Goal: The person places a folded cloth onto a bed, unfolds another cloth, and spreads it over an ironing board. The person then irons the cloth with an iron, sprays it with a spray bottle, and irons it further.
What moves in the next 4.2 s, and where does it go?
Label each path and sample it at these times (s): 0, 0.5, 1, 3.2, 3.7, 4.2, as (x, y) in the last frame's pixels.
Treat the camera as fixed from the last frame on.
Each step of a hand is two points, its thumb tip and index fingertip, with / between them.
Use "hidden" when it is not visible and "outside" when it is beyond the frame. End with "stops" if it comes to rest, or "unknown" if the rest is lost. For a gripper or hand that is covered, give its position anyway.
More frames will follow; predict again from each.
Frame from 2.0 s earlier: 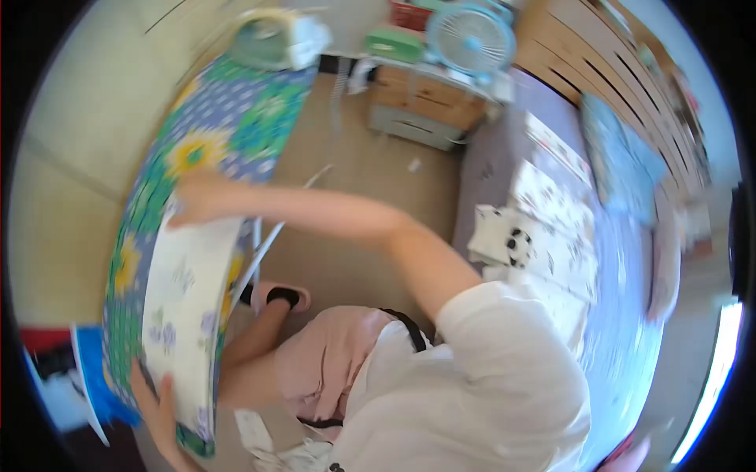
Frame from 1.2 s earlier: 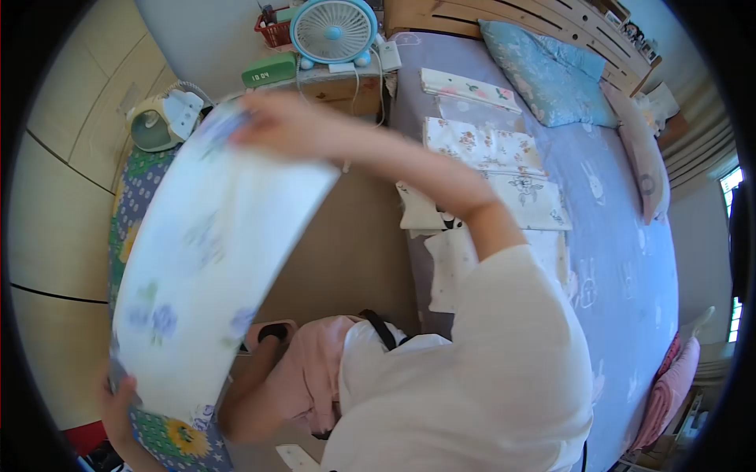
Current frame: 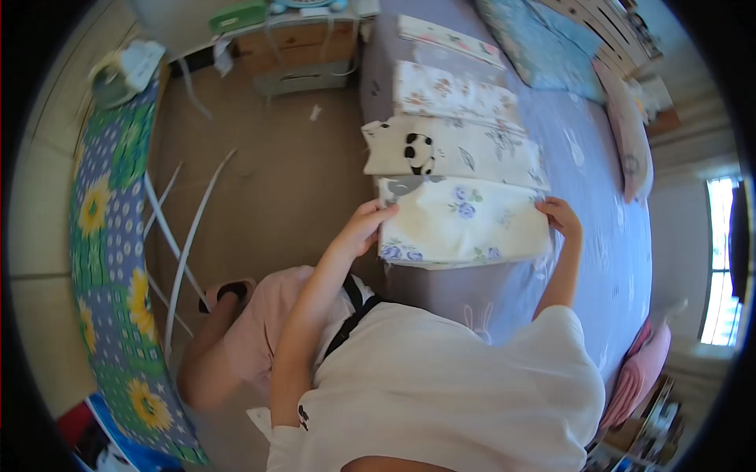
folded white cloth with blue flowers: (463, 221) (410, 236) (410, 236) hidden hidden hidden
white cloth with dog print: hidden (331, 435) (331, 435) hidden hidden (165, 459)
left hand: (393, 208)/(397, 207) (253, 300)/(256, 290) (342, 430)/(339, 428) unknown
right hand: (537, 205)/(535, 202) (367, 158)/(360, 149) (253, 342)/(242, 343) unknown

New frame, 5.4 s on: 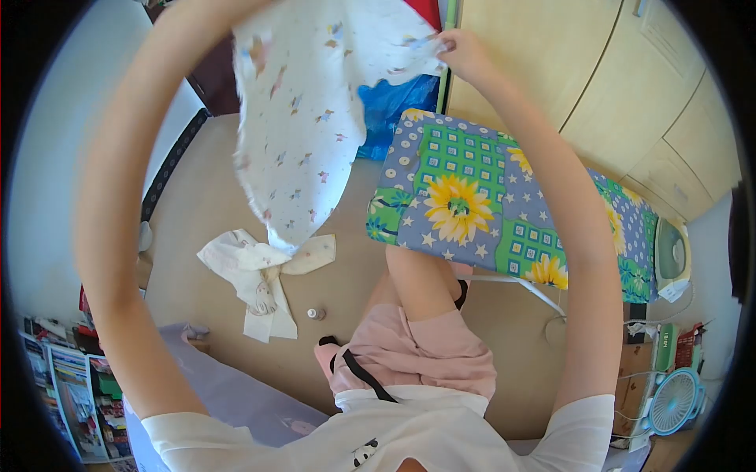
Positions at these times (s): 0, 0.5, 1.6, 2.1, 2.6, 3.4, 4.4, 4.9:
white cloth with dog print: (305, 106) (449, 191) (441, 174) (397, 93) (411, 40) (540, 134) (512, 247) (498, 212)
left hand: outside (501, 293)/(511, 281) (384, 220)/(377, 194) (241, 114)/(242, 110) unknown
right hand: (443, 50)/(440, 38) (559, 135)/(550, 128) (531, 156)/(521, 149) outside/(553, 6) unknown

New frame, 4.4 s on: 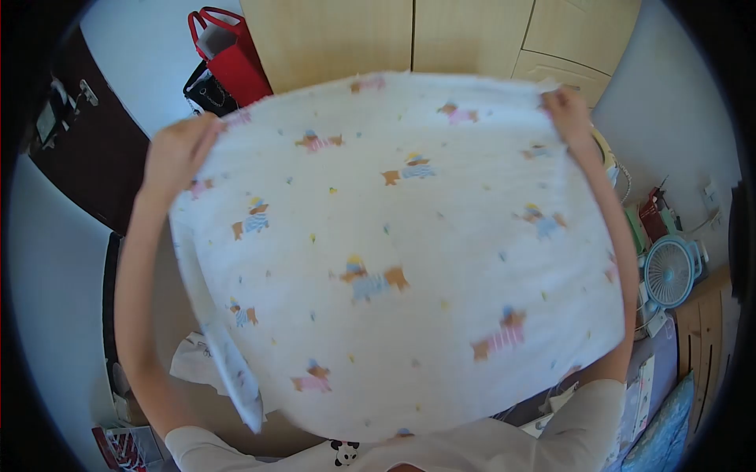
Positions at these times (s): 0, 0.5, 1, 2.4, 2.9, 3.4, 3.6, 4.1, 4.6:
white cloth with dog print: (396, 248) (385, 214) (385, 218) (397, 227) stops
green and cream steam iron: (605, 159) (605, 159) (605, 159) (605, 159) (605, 159) (585, 160) (585, 158) (466, 147) (439, 168)
left hand: (217, 130)/(211, 130) (291, 157)/(287, 158) (328, 294)/(334, 267) (340, 215)/(336, 185) (343, 202)/(340, 173) (345, 205)/(340, 172) (342, 204)/(339, 171) (345, 204)/(332, 169) (345, 202)/(326, 168)
right hand: (540, 93)/(544, 100) (484, 134)/(495, 144) (486, 136)/(496, 137) (521, 188)/(527, 170) (479, 152)/(486, 138) (590, 147)/(597, 142) (584, 143)/(591, 147) (447, 117)/(464, 123) (417, 144)/(434, 148)

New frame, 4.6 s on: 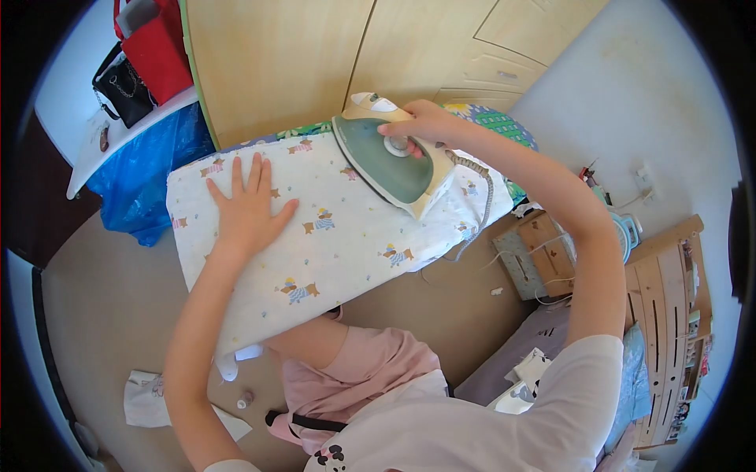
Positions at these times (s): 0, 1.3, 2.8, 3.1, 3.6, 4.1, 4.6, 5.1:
green and cream steam iron: (392, 156) (471, 140) (461, 158) (462, 155) (459, 158) (458, 159) (461, 158) (455, 146)
left hand: (289, 205)/(261, 162) (354, 167)/(352, 139) (416, 255)/(429, 223) stops
right hand: (380, 132)/(395, 135) (481, 133)/(480, 125) (477, 151)/(470, 135) (473, 152)/(469, 135) (478, 152)/(473, 136) (481, 154)/(477, 139) (481, 153)/(470, 134) (474, 139)/(475, 128)

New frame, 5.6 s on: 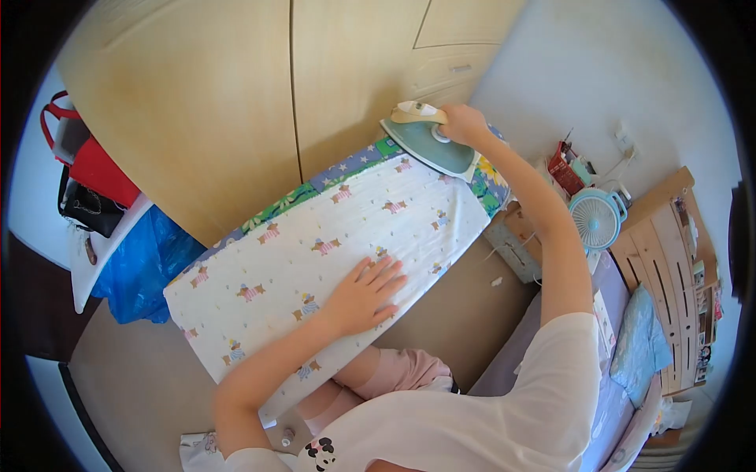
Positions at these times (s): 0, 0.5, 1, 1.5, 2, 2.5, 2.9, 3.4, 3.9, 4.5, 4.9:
green and cream steam iron: (430, 139) (472, 165) (419, 206) (416, 207) (418, 201) (419, 203) stops
left hand: (395, 309)/(403, 278) (358, 266)/(356, 235) (274, 274)/(262, 242) (223, 286)/(202, 260) (317, 284)/(305, 252) (252, 381)/(228, 358) (268, 379)/(249, 357) outside outside outside outside
right hand: (442, 129)/(443, 116) (475, 147)/(483, 155) (421, 191)/(425, 178) (422, 190)/(420, 158) (422, 187)/(420, 156) (416, 178)/(418, 159) (432, 170)/(428, 157) (448, 317)/(432, 293) (450, 333)/(434, 310) unknown

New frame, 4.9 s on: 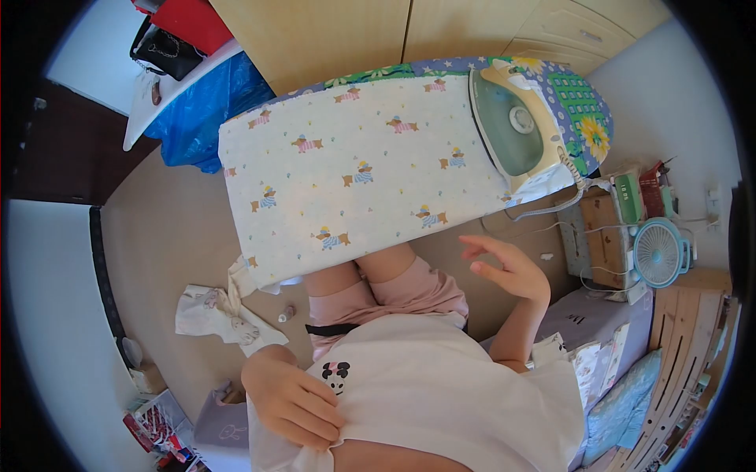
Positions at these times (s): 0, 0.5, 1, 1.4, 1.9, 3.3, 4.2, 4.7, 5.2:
green and cream steam iron: (515, 126) (515, 126) (515, 126) (515, 126) (515, 126) (524, 121) (589, 121) (550, 156) (573, 128)
left hand: (311, 442)/(327, 443) (294, 430)/(309, 432) (267, 463)/(281, 454) (247, 467)/(259, 452) (330, 353)/(336, 317) (369, 122)/(360, 90) unknown
right hand: (473, 269)/(464, 240) (472, 269)/(463, 240) (528, 322)/(508, 305) (561, 333)/(547, 329) (555, 130)/(555, 100) (521, 90)/(535, 69) (593, 86)/(604, 78) (553, 126)/(564, 128) (572, 97)/(585, 95)

